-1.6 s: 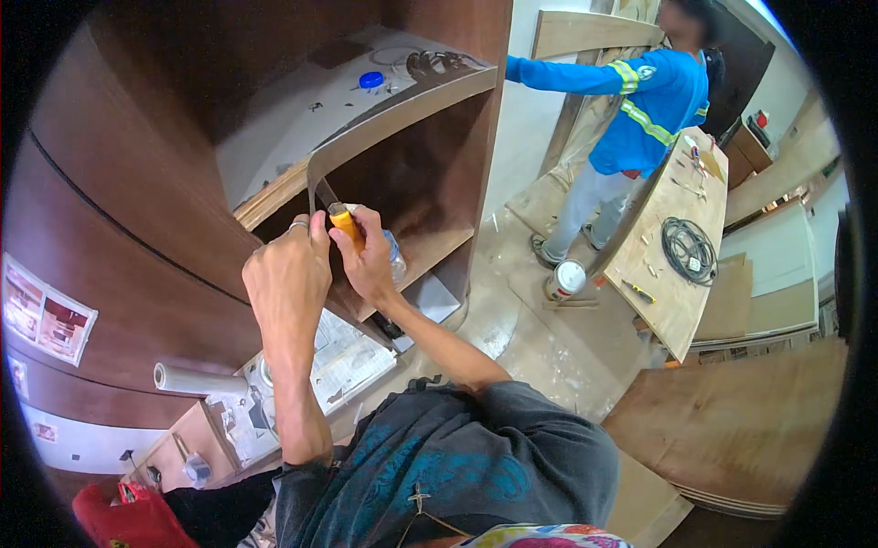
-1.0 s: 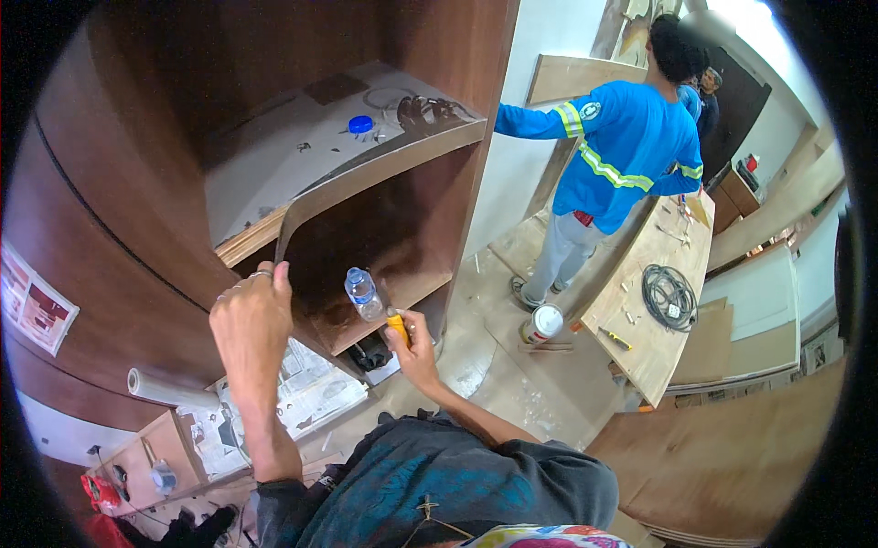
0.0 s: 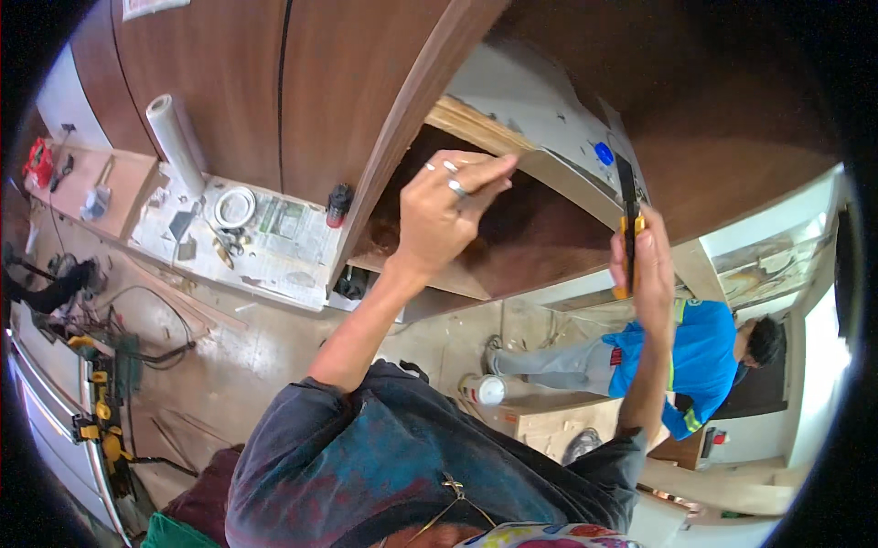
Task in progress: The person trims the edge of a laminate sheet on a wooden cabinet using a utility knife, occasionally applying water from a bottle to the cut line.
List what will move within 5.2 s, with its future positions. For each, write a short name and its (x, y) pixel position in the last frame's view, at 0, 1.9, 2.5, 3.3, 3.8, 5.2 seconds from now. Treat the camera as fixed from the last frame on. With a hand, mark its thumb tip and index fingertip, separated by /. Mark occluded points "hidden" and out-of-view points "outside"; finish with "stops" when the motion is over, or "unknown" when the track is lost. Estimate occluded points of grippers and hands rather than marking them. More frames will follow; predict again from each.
yellow utility knife: (630, 226) (601, 122) (632, 98) (530, 228) (499, 286) (482, 298)
brown laminate edge strip: (560, 178) (584, 194) (582, 192) (532, 157) (556, 171) (552, 170)
left hand: (500, 182)/(511, 159) (505, 238)/(516, 220) (491, 242)/(510, 221) (443, 151)/(452, 149) (430, 155)/(425, 131) (391, 286)/(365, 252)
right hand: (642, 231)/(621, 209) (617, 126)/(605, 109) (664, 108)/(637, 74) (535, 240)/(516, 218) (509, 285)/(492, 264) (484, 302)/(479, 288)

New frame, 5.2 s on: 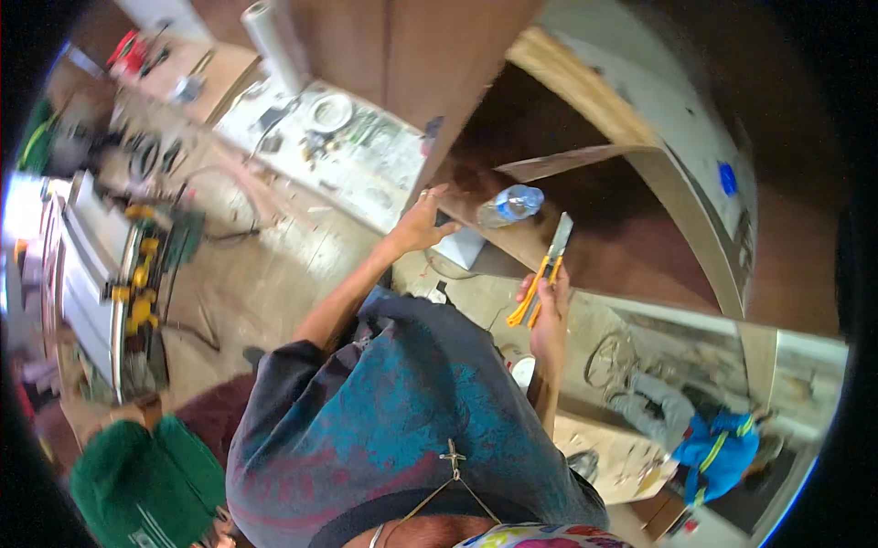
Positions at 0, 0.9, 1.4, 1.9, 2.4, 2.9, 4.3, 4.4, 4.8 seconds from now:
yellow utility knife: (545, 271) (553, 296) (509, 282) (486, 287) (444, 282) (427, 279) (734, 189) (731, 186) (725, 183)
clear plastic water bottle with blue label: (509, 207) (488, 209) (406, 241) (371, 231) (342, 240) (334, 250) (515, 234) stops
left hand: (458, 228)/(441, 185) (478, 227)/(472, 200) (386, 240)/(378, 202) (344, 220)/(343, 185) (316, 218)/(324, 187) (317, 224)/(328, 200) (499, 266)/(495, 201) (497, 266)/(492, 203) (493, 267)/(489, 205)
right hand: (545, 277)/(546, 260) (553, 309)/(552, 290) (509, 297)/(504, 275) (490, 302)/(483, 275) (447, 299)/(446, 275) (432, 290)/(433, 271) (748, 218)/(747, 182) stops

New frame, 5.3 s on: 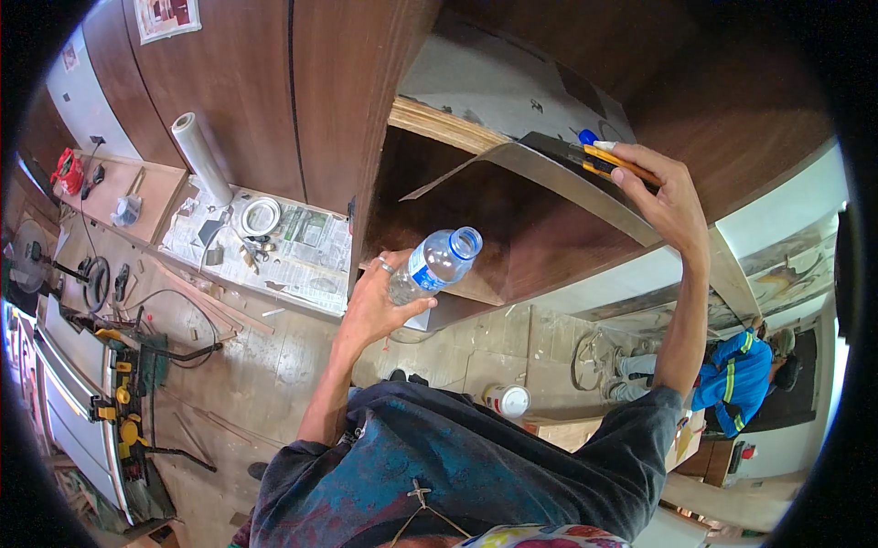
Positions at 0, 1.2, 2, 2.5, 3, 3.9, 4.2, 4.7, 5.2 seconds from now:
yellow utility knife: (597, 158) (603, 151) (597, 144) (589, 139) (583, 132) (575, 128) (582, 133) (576, 138) (570, 135)
clear plastic water bottle with blue label: (432, 266) (442, 270) (454, 292) (462, 305) (446, 306) (452, 308) (456, 318) (467, 316) (464, 330)
right hand: (619, 172)/(610, 148) (634, 168)/(618, 140) (633, 157)/(619, 133) (621, 147)/(605, 124) (615, 141)/(597, 113) (605, 140)/(594, 111) (607, 147)/(598, 122) (600, 153)/(590, 131) (595, 142)/(587, 121)

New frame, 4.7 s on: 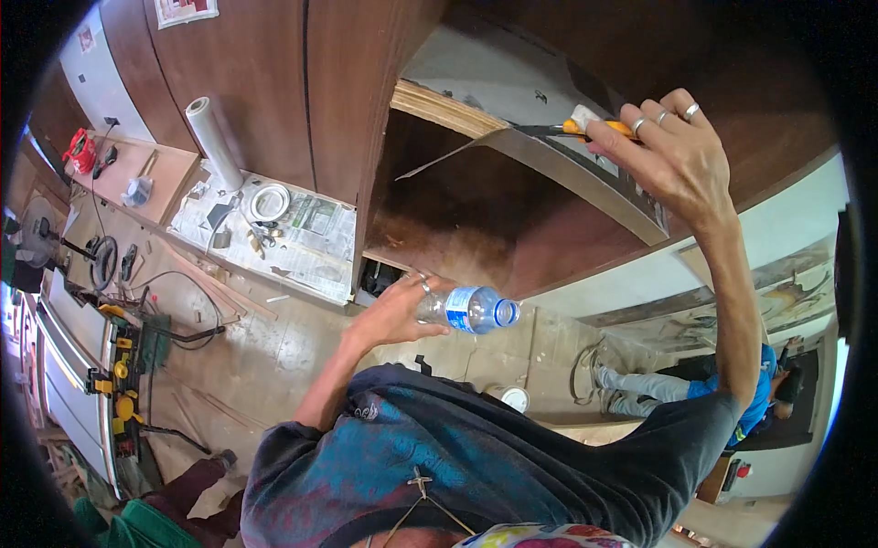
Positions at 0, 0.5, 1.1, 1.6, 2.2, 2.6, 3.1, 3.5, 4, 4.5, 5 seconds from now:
yellow utility knife: (579, 129) (573, 125) (577, 127) (576, 128) (602, 263) (529, 299) (508, 315) (503, 308) (502, 302) (500, 302) (519, 290)
clear plastic water bottle with blue label: (466, 308) (463, 323) (464, 326) (468, 323) (441, 261) (425, 270) (439, 280) (437, 275) (434, 272) (432, 272) (422, 265)
left hand: (446, 334)/(450, 285) (443, 346)/(448, 300) (443, 348)/(449, 301) (448, 345)/(454, 301) (425, 284)/(425, 238) (398, 279)/(418, 241) (404, 272)/(431, 243) (398, 268)/(425, 240) (392, 267)/(420, 237) (388, 263)/(416, 239) (388, 274)/(402, 237)
right hand: (604, 145)/(593, 122) (599, 134)/(591, 112) (602, 136)/(595, 115) (617, 142)/(594, 120) (641, 284)/(626, 251) (552, 315)/(543, 293) (525, 323)/(520, 315) (525, 314)/(520, 303) (522, 309)/(518, 298) (518, 308)/(513, 293) (537, 295)/(530, 281)

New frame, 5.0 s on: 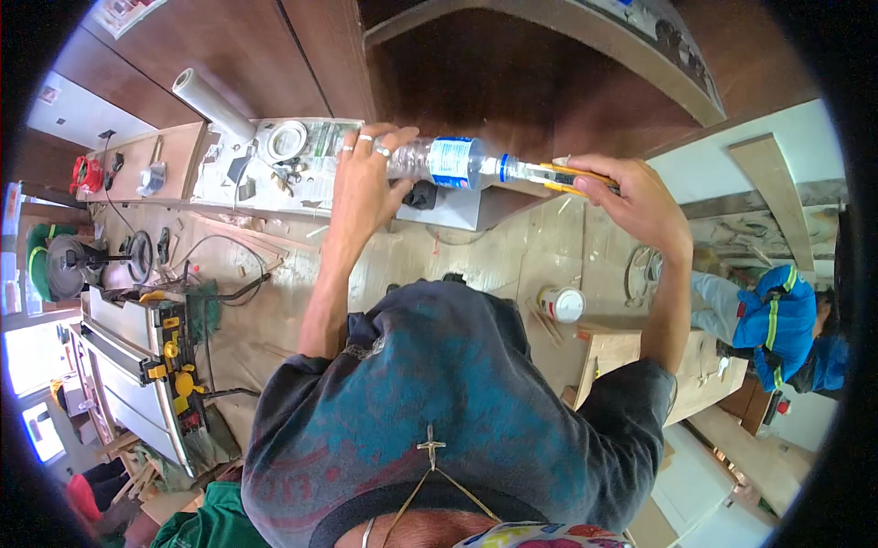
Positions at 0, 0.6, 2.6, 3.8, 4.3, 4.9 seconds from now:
yellow utility knife: (557, 177) (655, 45) outside hidden hidden outside
clear plastic water bottle with blue label: (442, 162) (489, 77) (454, 137) (471, 126) (478, 114) (492, 120)
left hand: (405, 179)/(412, 134) (488, 139)/(456, 82) (459, 187)/(437, 139) (479, 162)/(459, 127) (486, 149)/(467, 116) (495, 147)/(474, 126)
right hand: (579, 181)/(568, 165) (677, 50)/(650, 29) outside unknown

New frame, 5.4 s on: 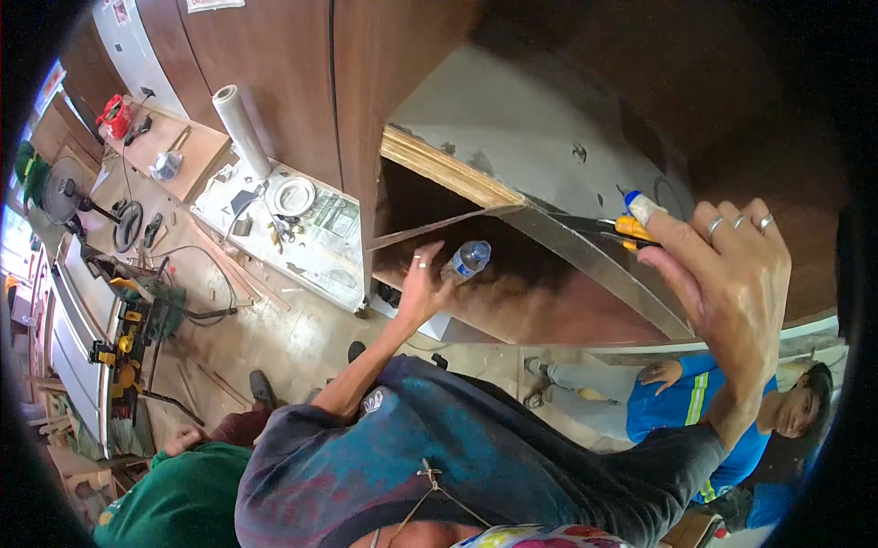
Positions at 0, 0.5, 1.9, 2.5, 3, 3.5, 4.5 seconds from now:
yellow utility knife: (628, 232) (620, 227) (624, 190) (657, 220) (603, 195) (638, 172) (634, 181)
brown laminate edge strip: (549, 233) (549, 233) (559, 233) (572, 248) (566, 239) (571, 242) (572, 245)
left hand: (452, 278)/(439, 246) (521, 266)/(540, 249) (503, 221)/(516, 198) (504, 225)/(523, 207) (496, 232)/(516, 210) (497, 238)/(514, 214) (503, 260)/(517, 221)
right hand: (654, 255)/(654, 204) (652, 256)/(646, 210) (668, 218)/(655, 158) (695, 225)/(682, 179) (648, 206)/(633, 161) (680, 184)/(673, 146) (680, 199)/(665, 154)

